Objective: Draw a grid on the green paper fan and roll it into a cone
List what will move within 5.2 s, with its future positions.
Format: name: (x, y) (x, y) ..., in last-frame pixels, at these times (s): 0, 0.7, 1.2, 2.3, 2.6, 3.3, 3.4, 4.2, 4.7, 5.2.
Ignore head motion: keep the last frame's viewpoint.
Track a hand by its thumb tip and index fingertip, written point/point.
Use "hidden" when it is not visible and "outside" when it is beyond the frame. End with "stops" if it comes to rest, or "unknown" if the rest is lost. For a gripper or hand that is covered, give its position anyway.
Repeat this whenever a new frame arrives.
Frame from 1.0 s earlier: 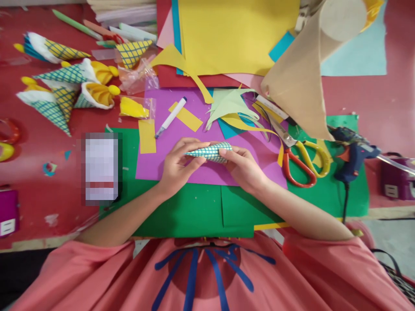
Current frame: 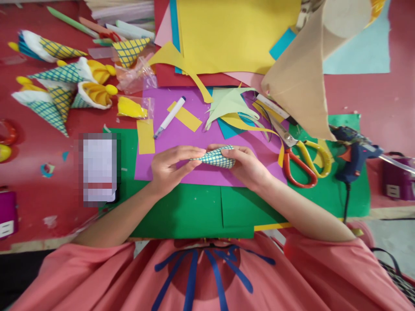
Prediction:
light green grid-patterned paper cone: (217, 157) (210, 157) (204, 153) (204, 151) (206, 151) (211, 159) stops
blue hot glue gun: (358, 151) (358, 151) (358, 151) (385, 146) (397, 130) (240, 144) (235, 143) (234, 143) (238, 145) (242, 147)
left hand: (200, 162)/(203, 155) (202, 155)/(205, 143) (196, 146)/(197, 142) (194, 144)/(196, 138) (199, 148)/(196, 138) (207, 155)/(202, 148) (208, 155)/(202, 149) (208, 156)/(202, 150) (207, 156)/(204, 150) (206, 155)/(205, 142)
right hand: (221, 150)/(212, 148) (217, 152)/(208, 156) (222, 147)/(217, 155) (353, 162)/(359, 159) (378, 152)/(382, 132) (230, 160)/(233, 164) (226, 159)/(228, 161) (224, 159)/(223, 157) (228, 160)/(229, 162) (232, 163)/(232, 163)

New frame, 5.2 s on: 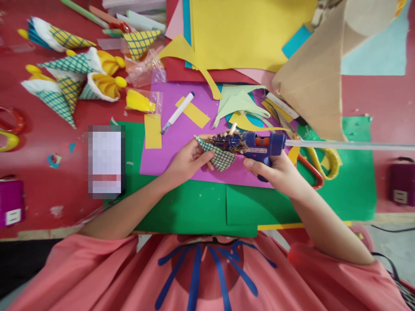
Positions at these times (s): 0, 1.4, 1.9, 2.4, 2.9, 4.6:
light green grid-patterned paper cone: (219, 156) (216, 153) (216, 153) (216, 153) (216, 151) (214, 148)
blue hot glue gun: (255, 144) (272, 154) (278, 155) (284, 158) (288, 160) (376, 162)
left hand: (215, 152)/(213, 139) (214, 150)/(214, 137) (214, 150)/(213, 137) (213, 149)/(213, 137) (213, 149)/(213, 137) (210, 145)/(210, 135)
right hand: (242, 161)/(241, 162) (257, 166)/(262, 172) (260, 168)/(266, 172) (266, 170)/(268, 172) (270, 172)/(271, 173) (309, 162)/(295, 162)

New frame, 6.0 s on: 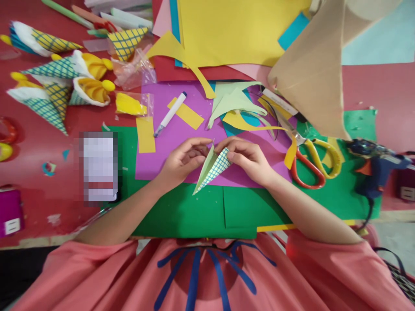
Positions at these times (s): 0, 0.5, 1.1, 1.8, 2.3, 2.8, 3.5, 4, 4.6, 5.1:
light green grid-patterned paper cone: (213, 168) (218, 175) (217, 174) (217, 173) (216, 173) (216, 174) (212, 160) (209, 139) (211, 141) (209, 143)
left hand: (205, 158)/(211, 142) (210, 161)/(212, 157) (212, 158)/(205, 160) (213, 160)/(206, 161) (213, 160)/(205, 162) (214, 160)/(212, 159) (204, 147)/(200, 151) (195, 145)/(192, 146) (203, 151)/(195, 147) (209, 156)/(205, 145)
right hand: (225, 153)/(230, 163) (223, 160)/(224, 168) (219, 157)/(222, 164) (217, 158)/(220, 165) (217, 158)/(220, 166) (217, 158)/(219, 165) (219, 154)/(214, 138) (221, 155)/(218, 142) (222, 156)/(220, 147) (222, 157)/(217, 151)

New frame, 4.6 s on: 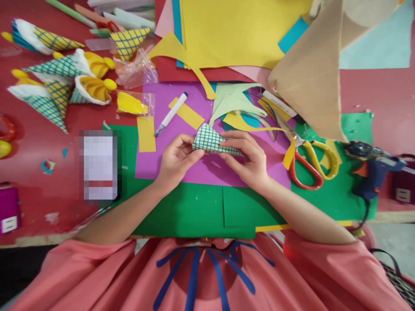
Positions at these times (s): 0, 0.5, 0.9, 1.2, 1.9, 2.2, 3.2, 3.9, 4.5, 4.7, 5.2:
light green grid-patterned paper cone: (212, 141) (210, 143) (208, 146) (208, 147) (204, 147) (201, 145) (201, 140) (200, 141) (197, 139) (198, 138) (192, 139)
left hand: (204, 151)/(196, 146) (209, 156)/(206, 145) (211, 157)/(211, 150) (211, 157)/(210, 149) (210, 157)/(207, 151) (209, 154)/(204, 151) (201, 151)/(198, 154) (201, 151)/(199, 151) (199, 149)/(197, 150) (198, 149)/(195, 149) (192, 150)/(191, 150)
right hand: (222, 156)/(220, 147) (222, 157)/(218, 151) (220, 159)/(216, 155) (220, 160)/(217, 155) (218, 163)/(215, 152) (219, 159)/(218, 149) (223, 154)/(224, 143) (228, 151)/(226, 149) (227, 148)/(228, 147) (231, 144)/(230, 145) (256, 132)/(244, 144)

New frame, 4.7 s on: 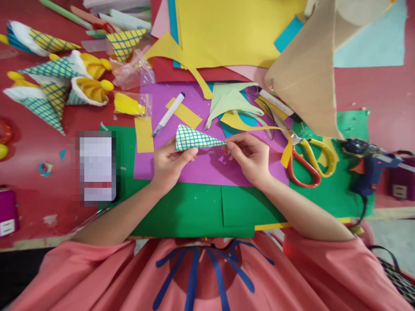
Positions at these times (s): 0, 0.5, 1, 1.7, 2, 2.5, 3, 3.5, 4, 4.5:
light green grid-patterned paper cone: (195, 138) (189, 139) (199, 150) (199, 148) (199, 147) (199, 144) (196, 142) (201, 147) (198, 142) (195, 141)
left hand: (196, 149)/(193, 149) (189, 149)/(189, 150) (199, 162)/(197, 161) (206, 165)/(198, 149) (204, 158)/(202, 168) (200, 151)/(206, 158) (197, 149)/(204, 155) (204, 156)/(205, 171) (198, 148)/(203, 154) (195, 149)/(202, 150)
right hand: (228, 144)/(227, 144) (253, 131)/(241, 143) (224, 154)/(225, 148) (224, 151)/(224, 148) (224, 152)/(226, 149) (230, 144)/(226, 142) (238, 138)/(239, 156) (219, 152)/(241, 149) (240, 132)/(241, 131) (239, 134)/(235, 147)

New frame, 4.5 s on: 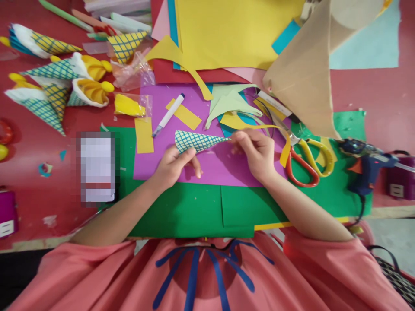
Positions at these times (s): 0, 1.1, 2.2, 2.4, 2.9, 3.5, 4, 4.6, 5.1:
light green grid-patterned paper cone: (195, 142) (199, 147) (200, 151) (200, 148) (204, 151) (203, 146) (208, 146) (208, 149) (210, 150)
left hand: (195, 149)/(202, 150) (199, 155)/(208, 149) (205, 159)/(208, 174) (204, 157)/(208, 174) (205, 159)/(216, 159) (206, 153)/(212, 153) (206, 155)/(212, 146) (207, 157)/(214, 148) (209, 159)/(215, 149)
right hand: (238, 135)/(235, 147) (224, 155)/(226, 148) (226, 145)/(227, 143) (230, 142)/(227, 142) (218, 157)/(220, 140) (222, 149)/(223, 142) (219, 153)/(220, 141) (225, 150)/(223, 134) (217, 153)/(220, 132)

